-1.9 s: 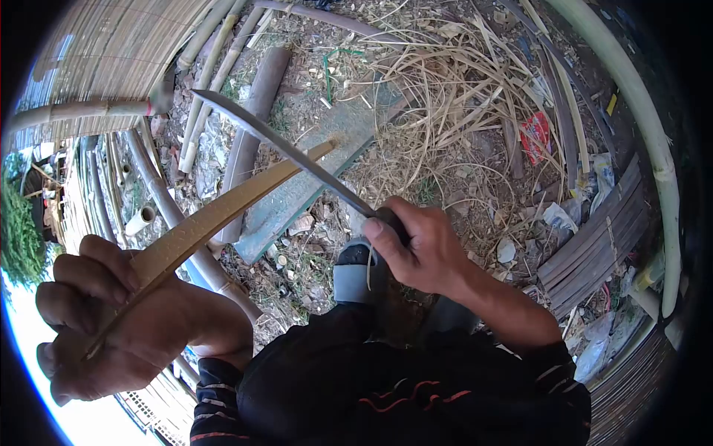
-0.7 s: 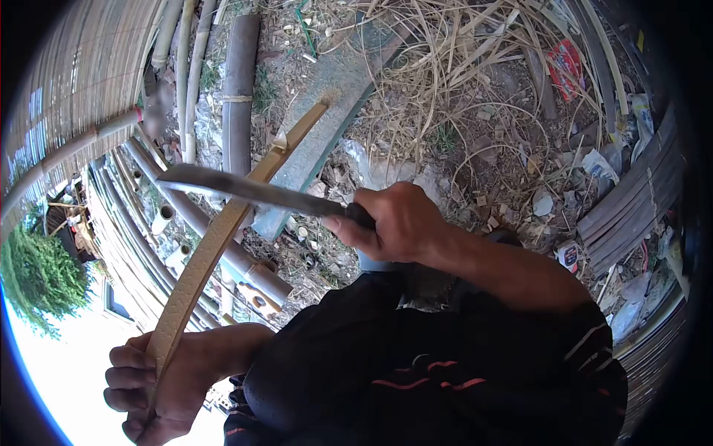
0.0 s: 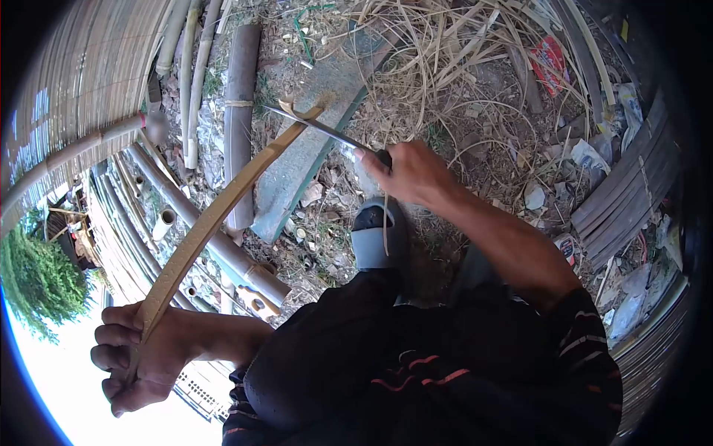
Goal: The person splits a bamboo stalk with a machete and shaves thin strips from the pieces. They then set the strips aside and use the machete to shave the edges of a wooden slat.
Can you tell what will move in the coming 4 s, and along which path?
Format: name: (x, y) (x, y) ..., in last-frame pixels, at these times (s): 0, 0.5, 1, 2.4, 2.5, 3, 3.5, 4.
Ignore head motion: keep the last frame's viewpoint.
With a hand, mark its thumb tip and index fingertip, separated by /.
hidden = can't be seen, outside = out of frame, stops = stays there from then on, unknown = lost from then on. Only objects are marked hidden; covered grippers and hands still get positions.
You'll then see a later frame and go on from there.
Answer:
machete with black handle: (332, 134) (343, 135) (292, 145) (361, 127) (363, 123) (280, 149) (356, 118) (270, 158)
bamboo slat: (214, 217) (207, 223) (191, 227) (197, 206) (193, 208) (222, 230) (215, 219) (213, 225)
left hand: (105, 409)/(120, 380) (127, 413)/(122, 382) (106, 400)/(102, 368) (85, 370)/(90, 336) (85, 380)/(96, 351) (117, 410)/(131, 428) (105, 385)/(109, 399) (108, 379)/(125, 385)
right hand: (364, 162)/(400, 175) (369, 166)/(409, 180) (328, 177)/(378, 202) (387, 148)/(419, 179) (388, 145)/(419, 177) (323, 192)/(371, 210) (381, 144)/(407, 179) (310, 195)/(356, 207)

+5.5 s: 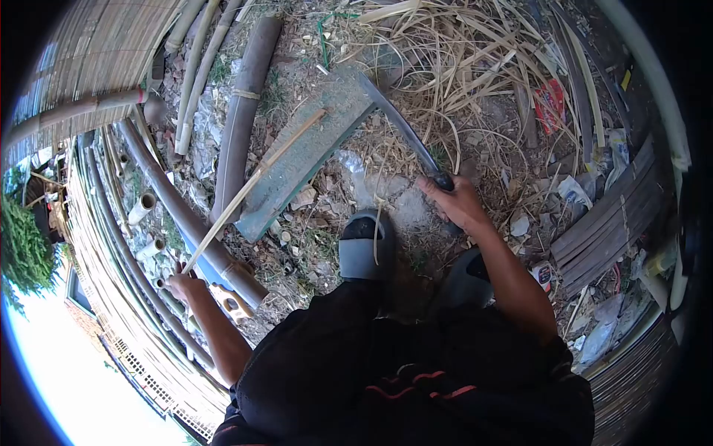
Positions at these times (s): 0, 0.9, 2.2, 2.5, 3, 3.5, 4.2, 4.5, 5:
machete with black handle: (409, 134) (407, 135) (263, 170) (297, 140) (353, 125) (359, 121) (260, 177) (308, 137) (358, 129)
bamboo slat: (252, 182) (166, 151) (191, 228) (194, 215) (195, 204) (195, 205) (194, 226) (206, 208) (208, 199)
left hand: (166, 279)/(175, 272) (17, 190)/(43, 120) unknown
right hand: (419, 181)/(436, 200) (421, 190)/(436, 197) (316, 225)/(362, 219) (343, 170)/(375, 185) (380, 149)/(406, 174) (386, 142)/(419, 169) (310, 237)/(361, 225) (350, 170)/(382, 190) (382, 162)/(413, 185)

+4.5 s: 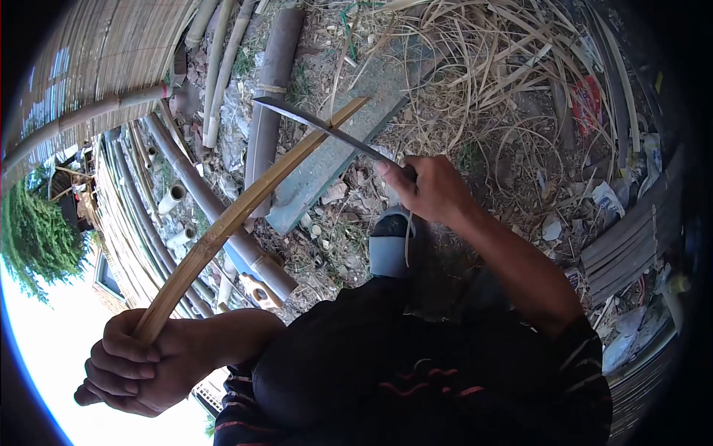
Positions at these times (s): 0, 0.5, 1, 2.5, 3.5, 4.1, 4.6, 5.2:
machete with black handle: (336, 134) (389, 125) (242, 208) (419, 104) (452, 120) stops
bamboo slat: (228, 221) (229, 210) (216, 215) (197, 187) (663, 219) (652, 211) (643, 209) (654, 204)
bamboo slat: hidden hidden hidden hidden (621, 101) (621, 101) (621, 101) (618, 87)
bamboo slat: hidden hidden hidden hidden (672, 244) (672, 244) (654, 229) (660, 209)
left hand: (90, 390)/(116, 396) (87, 380)/(111, 384) (90, 371)/(92, 373) (41, 249)/(50, 218) (245, 114)/(283, 95) (257, 124)/(291, 108) (254, 125)/(287, 111) (264, 120)/(295, 107)
right hand: (380, 173)/(413, 193) (413, 164)/(445, 187) (301, 245)/(347, 245) (425, 187)/(462, 128) (617, 243)/(624, 251) (617, 217)/(626, 234) (604, 226)/(613, 236) (634, 155)/(641, 153)

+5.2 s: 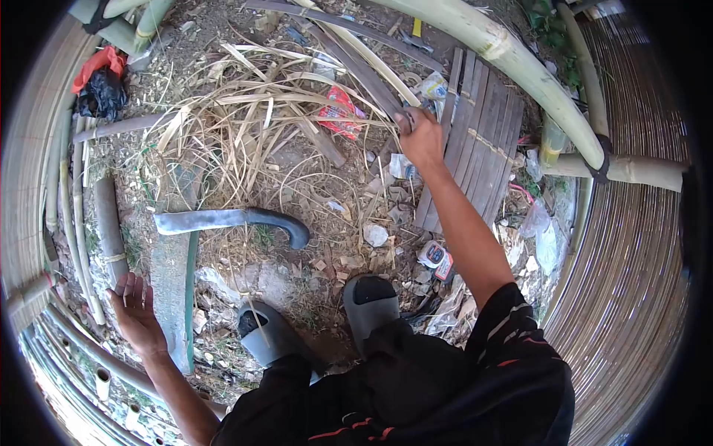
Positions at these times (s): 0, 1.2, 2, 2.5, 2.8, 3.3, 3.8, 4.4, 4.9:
bamboo slat: (444, 128) (444, 128) (444, 128) (446, 146) (440, 143) (434, 139) (434, 139) (435, 143) (439, 143)
bamboo slat: (362, 72) (284, 98) (139, 326) (138, 330) (134, 348) (131, 352) (128, 350) (132, 347) (117, 371)
bamboo slat: (457, 128) (457, 128) (450, 144) (458, 145) (448, 142) (448, 140) (445, 136) (451, 141) (449, 144)
left hand: (109, 294)/(123, 275) (218, 293)/(200, 272) outside/(108, 397) outside/(107, 401) unknown
right hand: (402, 116)/(410, 107) (322, 150)/(323, 147) (436, 172)/(450, 165) (436, 163)/(447, 165) (437, 147)/(449, 147) (446, 146)/(457, 143) (441, 139)/(458, 144) (432, 132)/(449, 133) (434, 133)/(462, 136)

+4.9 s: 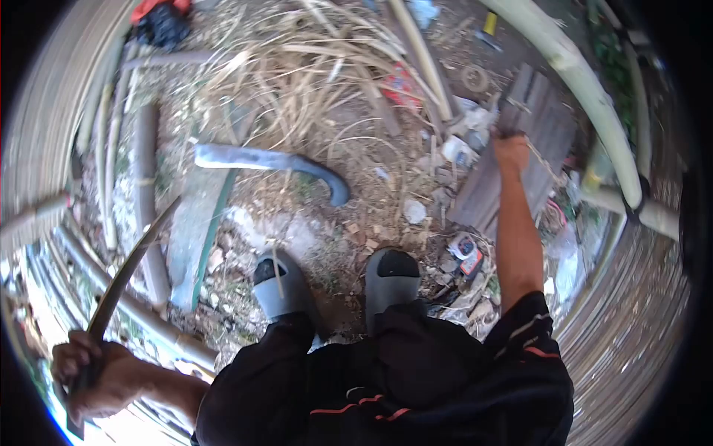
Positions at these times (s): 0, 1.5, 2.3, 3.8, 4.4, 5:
machete with black handle: (273, 161) (92, 312) (157, 250) (188, 213) (226, 198) (152, 350)
bamboo slat: (117, 284) (62, 345) (100, 320) (109, 307) (116, 302) (137, 310)
right hand: (490, 128)/(515, 139) (139, 355)/(116, 319) (195, 273)/(198, 261) (226, 233)/(231, 222) (268, 213)/(274, 205) (200, 333)/(198, 311)

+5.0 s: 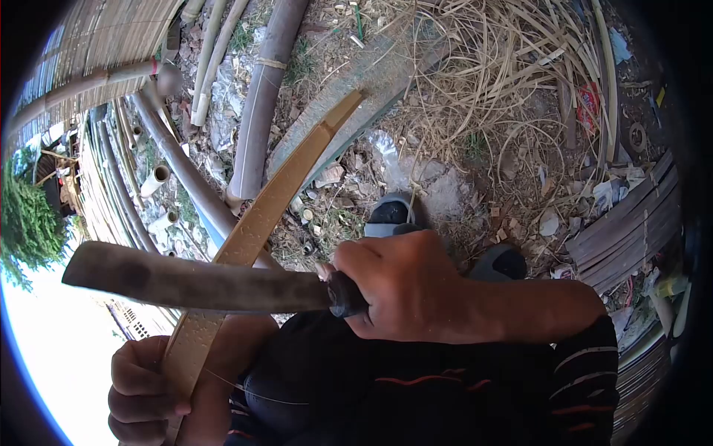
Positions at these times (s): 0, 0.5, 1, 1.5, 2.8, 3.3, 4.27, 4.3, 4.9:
machete with black handle: (251, 290) (371, 116) (406, 116) (323, 162) (269, 231) (303, 174) (354, 141) (344, 148) (388, 136)
bamboo slat: (251, 232) (241, 224) (223, 200) (259, 223) (219, 183) (218, 178) (239, 195) (241, 191) (237, 184)
left hand: outside/(161, 422) outside/(151, 425) (81, 392)/(90, 382) outside (77, 378)/(93, 353) (74, 363)/(90, 337) (111, 421)/(128, 405) (109, 415)/(126, 400) (96, 404)/(114, 381)
right hand: (344, 289)/(358, 264) (413, 166)/(427, 165) (447, 155)/(457, 153) (387, 215)/(400, 211) (337, 230)/(360, 217) (373, 207)/(383, 196) (402, 207)/(414, 198) (406, 201)/(418, 194) (435, 178)/(444, 174)

